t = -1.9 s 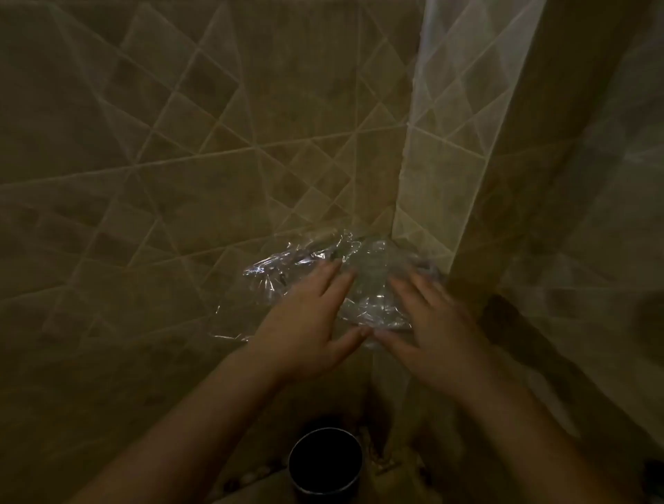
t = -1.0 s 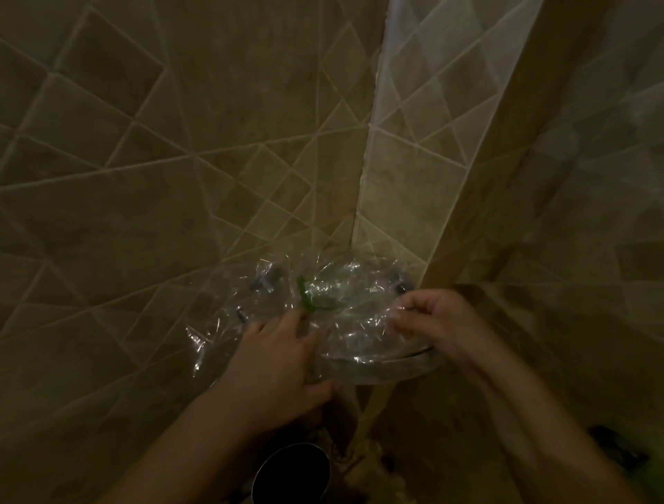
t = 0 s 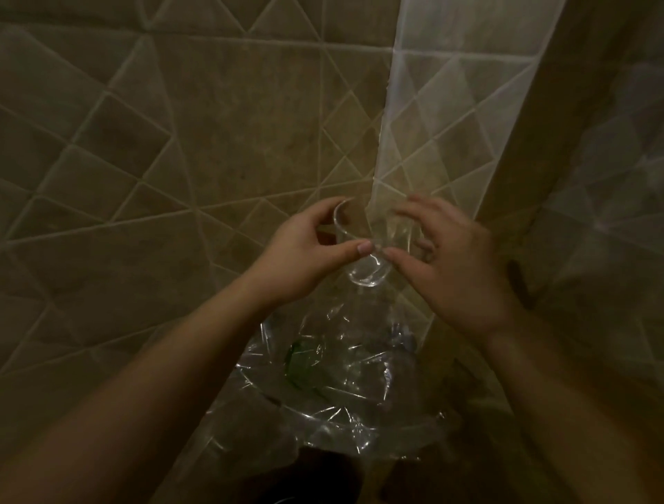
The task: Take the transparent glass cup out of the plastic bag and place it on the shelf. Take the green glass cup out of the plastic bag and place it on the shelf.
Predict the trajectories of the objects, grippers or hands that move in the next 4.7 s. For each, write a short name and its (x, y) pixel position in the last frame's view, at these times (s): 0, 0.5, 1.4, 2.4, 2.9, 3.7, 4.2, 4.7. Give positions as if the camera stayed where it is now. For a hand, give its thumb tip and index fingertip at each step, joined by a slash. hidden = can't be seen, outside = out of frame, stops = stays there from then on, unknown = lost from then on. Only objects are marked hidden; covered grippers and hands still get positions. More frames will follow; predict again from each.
transparent glass cup: (367, 238) (361, 292) (367, 302) (356, 318) stops
green glass cup: (316, 366) (316, 366) (316, 366) (341, 383) (407, 294) (303, 306) (308, 310) (308, 313)
clear plastic bag: (316, 395) (316, 395) (316, 395) (272, 379) (288, 380) (296, 386) (296, 386) (262, 389)
left hand: (377, 249)/(371, 205) (364, 302)/(357, 269) (321, 325)/(313, 280) (321, 405)/(322, 354) (310, 405)/(307, 318) (302, 323)/(286, 268) (310, 332)/(297, 279) (329, 489)/(324, 405)
right hand: (381, 253)/(390, 207) (356, 301)/(370, 281) (381, 313)/(386, 291) (366, 375)/(364, 379) (430, 324)/(434, 324) (311, 313)/(322, 258) (317, 324)/(320, 286) (327, 346)/(337, 284)

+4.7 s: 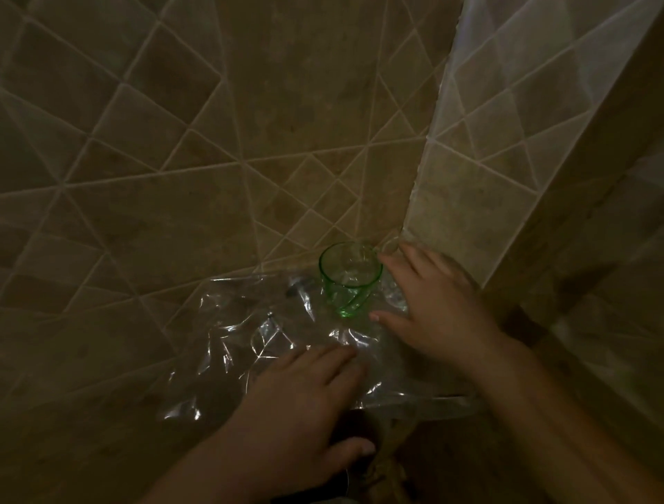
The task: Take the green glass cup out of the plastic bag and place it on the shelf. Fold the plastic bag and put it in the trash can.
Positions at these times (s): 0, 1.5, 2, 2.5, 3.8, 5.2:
clear plastic bag: (301, 348) (171, 422) (277, 355) (377, 292) (392, 406) (378, 379)
left hand: (370, 447)/(365, 368) (300, 469)/(319, 412) unknown
right hand: (369, 312)/(381, 249) (367, 290)/(377, 288) (411, 286)/(408, 246) (479, 472)/(440, 385) (500, 339)/(507, 329) (424, 282)/(423, 283)

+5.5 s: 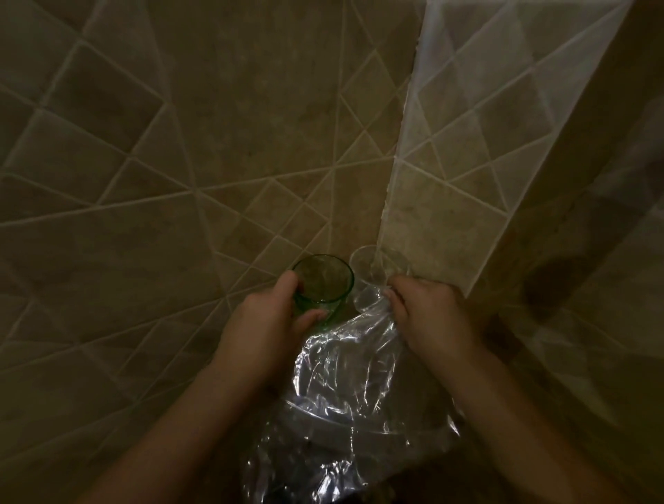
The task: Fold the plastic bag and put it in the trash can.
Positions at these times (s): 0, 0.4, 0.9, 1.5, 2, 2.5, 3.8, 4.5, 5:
clear plastic bag: (348, 400) (344, 403) (348, 430) outside outside outside outside outside outside
left hand: (325, 313)/(303, 293) (326, 313)/(286, 249) (273, 409)/(274, 386) (207, 499)/outside outside outside outside outside outside
right hand: (385, 292)/(392, 298) (380, 283)/(386, 288) (403, 339)/(402, 327) outside/(448, 405) outside outside outside outside outside

